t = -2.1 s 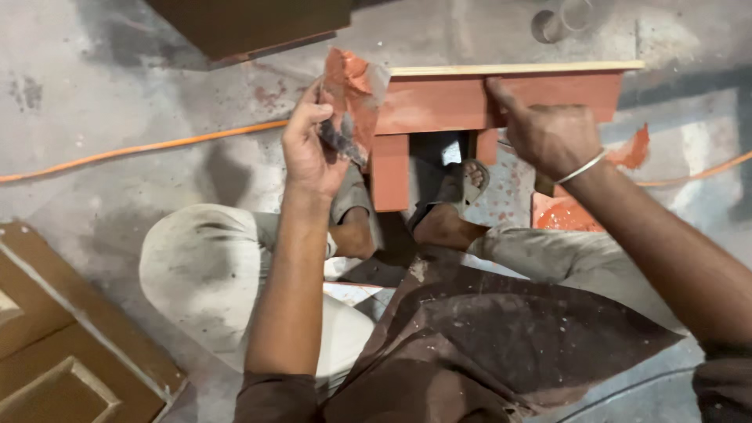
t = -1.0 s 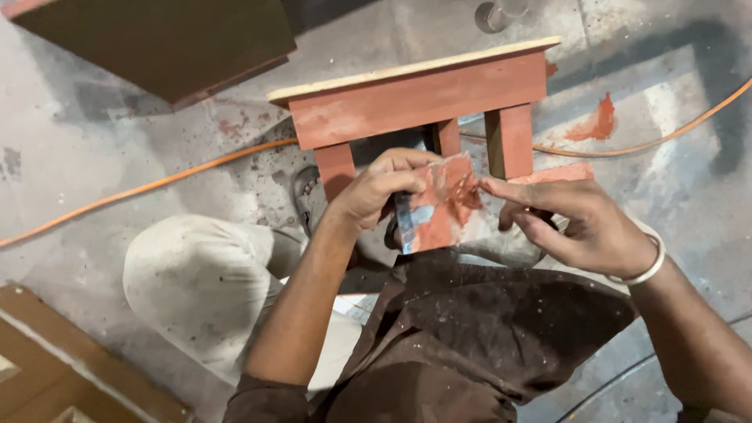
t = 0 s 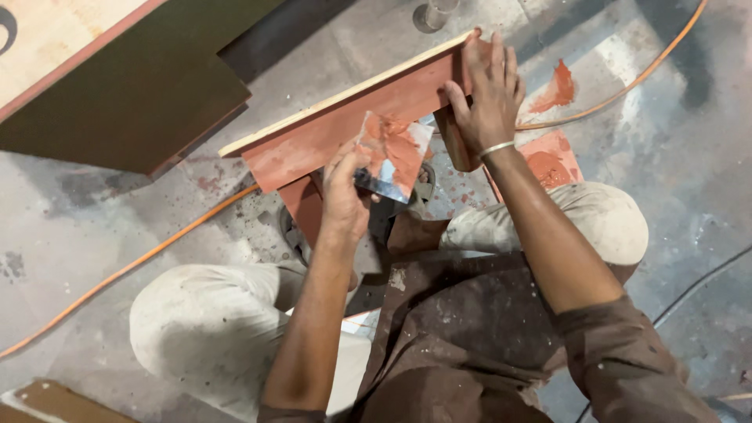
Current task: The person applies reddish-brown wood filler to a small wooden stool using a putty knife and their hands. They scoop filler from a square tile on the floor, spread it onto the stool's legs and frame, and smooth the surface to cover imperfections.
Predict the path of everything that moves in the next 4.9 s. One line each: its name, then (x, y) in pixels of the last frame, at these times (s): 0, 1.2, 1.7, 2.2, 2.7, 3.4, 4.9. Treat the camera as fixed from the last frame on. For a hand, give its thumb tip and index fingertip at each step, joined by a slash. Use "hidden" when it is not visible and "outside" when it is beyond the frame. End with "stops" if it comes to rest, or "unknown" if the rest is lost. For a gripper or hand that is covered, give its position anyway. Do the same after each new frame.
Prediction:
metal putty knife: (391, 156) (383, 153) (378, 179) (358, 149) (328, 151) (252, 147) (304, 207)
left hand: (362, 156)/(372, 147) (348, 153)/(361, 133) (354, 165)/(373, 152) (327, 150)/(340, 138) (291, 151)/(295, 132) (219, 161)/(228, 149) (271, 202)/(293, 171)
right hand: (455, 89)/(479, 47) (469, 63)/(471, 18) (431, 153)/(383, 154) (442, 77)/(464, 29) (469, 61)/(481, 18) (379, 118)/(389, 62) (362, 166)/(306, 173)

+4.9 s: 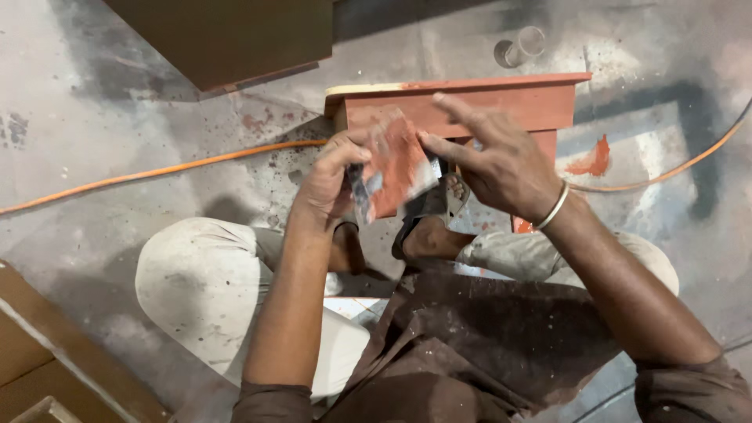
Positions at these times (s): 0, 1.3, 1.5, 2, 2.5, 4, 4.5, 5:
metal putty knife: (391, 167) (382, 139) (308, 95) (298, 92) (278, 89) (314, 117) (341, 172) (309, 124)
left hand: (365, 151)/(394, 131) (354, 125)/(369, 122) (273, 96)/(283, 78) (264, 101)/(272, 93) (239, 99)/(249, 96) (270, 120)/(278, 101) (301, 151)/(320, 121) (270, 129)/(285, 87)
right hand: (452, 151)/(414, 134) (446, 169)/(403, 146) (426, 133)/(411, 92) (403, 100)/(402, 55) (362, 115)/(349, 68) (352, 78)/(308, 33) (394, 176)/(323, 132) (366, 124)/(358, 90)

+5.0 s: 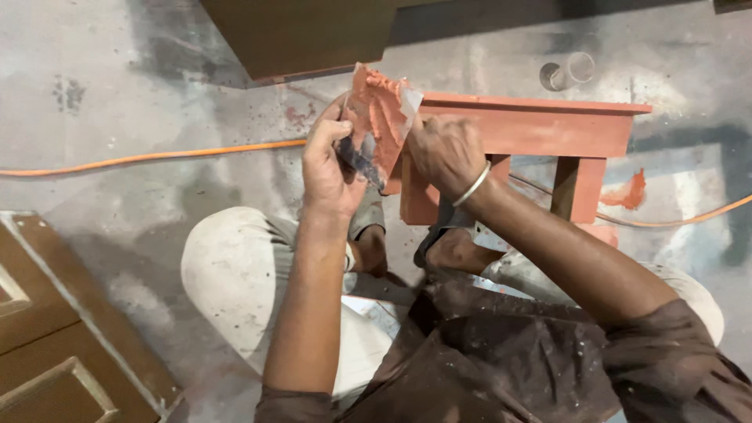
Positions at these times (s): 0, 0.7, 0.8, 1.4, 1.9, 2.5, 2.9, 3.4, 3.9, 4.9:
metal putty knife: (378, 125) (433, 150) (473, 187) (516, 247) (496, 212) (506, 239) (487, 221) (512, 252) (624, 241) (683, 332)
left hand: (343, 123)/(362, 87) (405, 144)/(421, 131) (446, 167)/(455, 167) (502, 221)/(518, 223) (483, 193)/(491, 197) (491, 210)/(517, 205) (476, 199)/(501, 192) (503, 226)/(525, 224) (602, 214)/(605, 220) (685, 301)/(683, 311)
right hand: (418, 134)/(417, 101) (634, 156)/(666, 112) (612, 175)/(617, 128) (568, 244)/(551, 197) (520, 251)/(505, 218) (554, 263)/(537, 195) (570, 236)/(547, 202) (555, 244)/(541, 209) (749, 331)/(736, 312) (687, 338)/(720, 332)

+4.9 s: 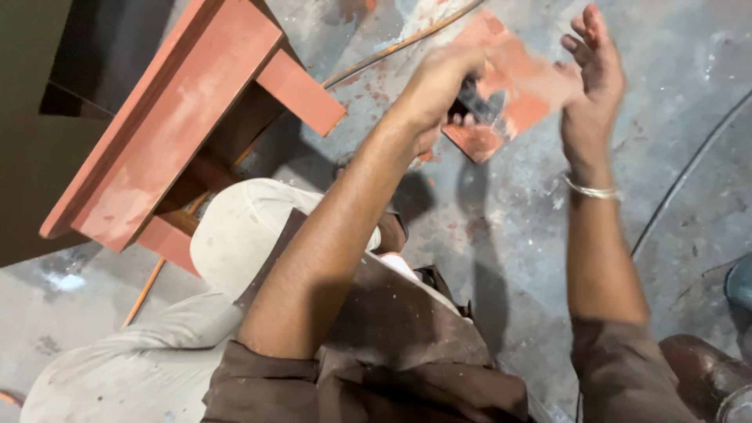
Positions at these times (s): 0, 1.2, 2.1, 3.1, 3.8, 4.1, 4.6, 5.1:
metal putty knife: (512, 94) (480, 122) (497, 103) (483, 97) (509, 109) (487, 96) (470, 131) (486, 102)
left hand: (484, 55)/(496, 67) (237, 141)/(290, 115) (293, 182)/(307, 176) (428, 157)/(431, 119) (418, 133)/(417, 111) (423, 136)/(422, 111) (415, 134)/(415, 111) (263, 137)/(246, 116)
right hand: (562, 60)/(594, 8) (488, 102)/(486, 103) (497, 105)/(500, 102) (495, 105)/(492, 101) (515, 112)/(516, 109) (495, 113)/(492, 100) (480, 134)/(482, 122) (493, 117)/(492, 110)

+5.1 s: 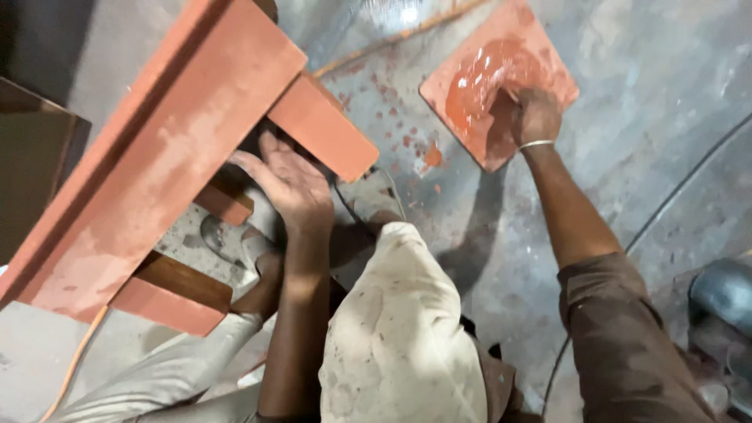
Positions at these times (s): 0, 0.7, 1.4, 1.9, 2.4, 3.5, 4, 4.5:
metal putty knife: (509, 98) (522, 124) (511, 119) (498, 129) (507, 125) (526, 108) (505, 131) (501, 133)
small wooden stool: (170, 165) (136, 147) (164, 92) (177, 125) (180, 163) stops
left hand: (265, 171)/(239, 135) (146, 132)/(177, 67) (85, 192)/(113, 180) (91, 244)/(133, 230) (339, 197)/(344, 183) (440, 162)/(440, 143) (427, 171)/(428, 153) (427, 167)/(426, 154)
right hand: (515, 116)/(515, 107) (529, 127)/(525, 117) (517, 125)/(515, 120) (515, 117)/(514, 117) (517, 124)/(514, 116) (537, 113)/(535, 106) (517, 134)/(516, 127) (518, 124)/(523, 122)

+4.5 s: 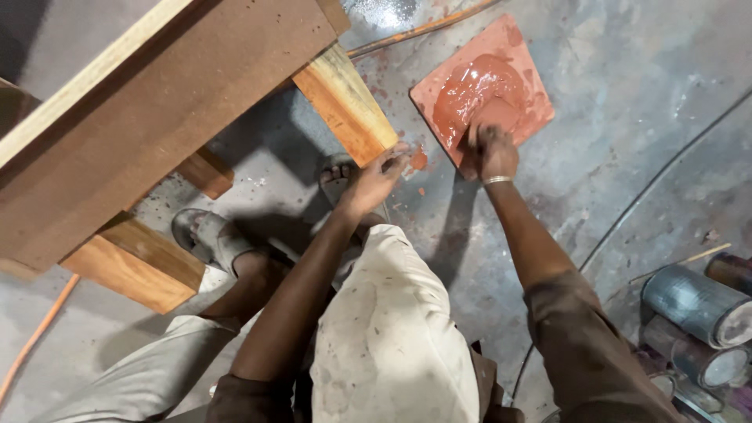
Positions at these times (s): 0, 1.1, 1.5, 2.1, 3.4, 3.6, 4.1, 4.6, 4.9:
metal putty knife: (472, 139) (480, 133) (533, 115) (165, 103) outside outside outside outside outside
small wooden stool: (170, 135) (170, 135) (170, 135) (170, 135) (5, 100) (8, 97) (28, 97) (25, 92) (3, 99)
left hand: (405, 159)/(405, 148) (435, 143)/(438, 132) (407, 149)/(412, 140) (63, 260)/(57, 234) outside outside outside outside outside
right hand: (489, 131)/(493, 130) (498, 128)/(496, 122) (532, 123)/(533, 103) (213, 181)/(136, 120) outside outside (4, 255)/outside outside outside

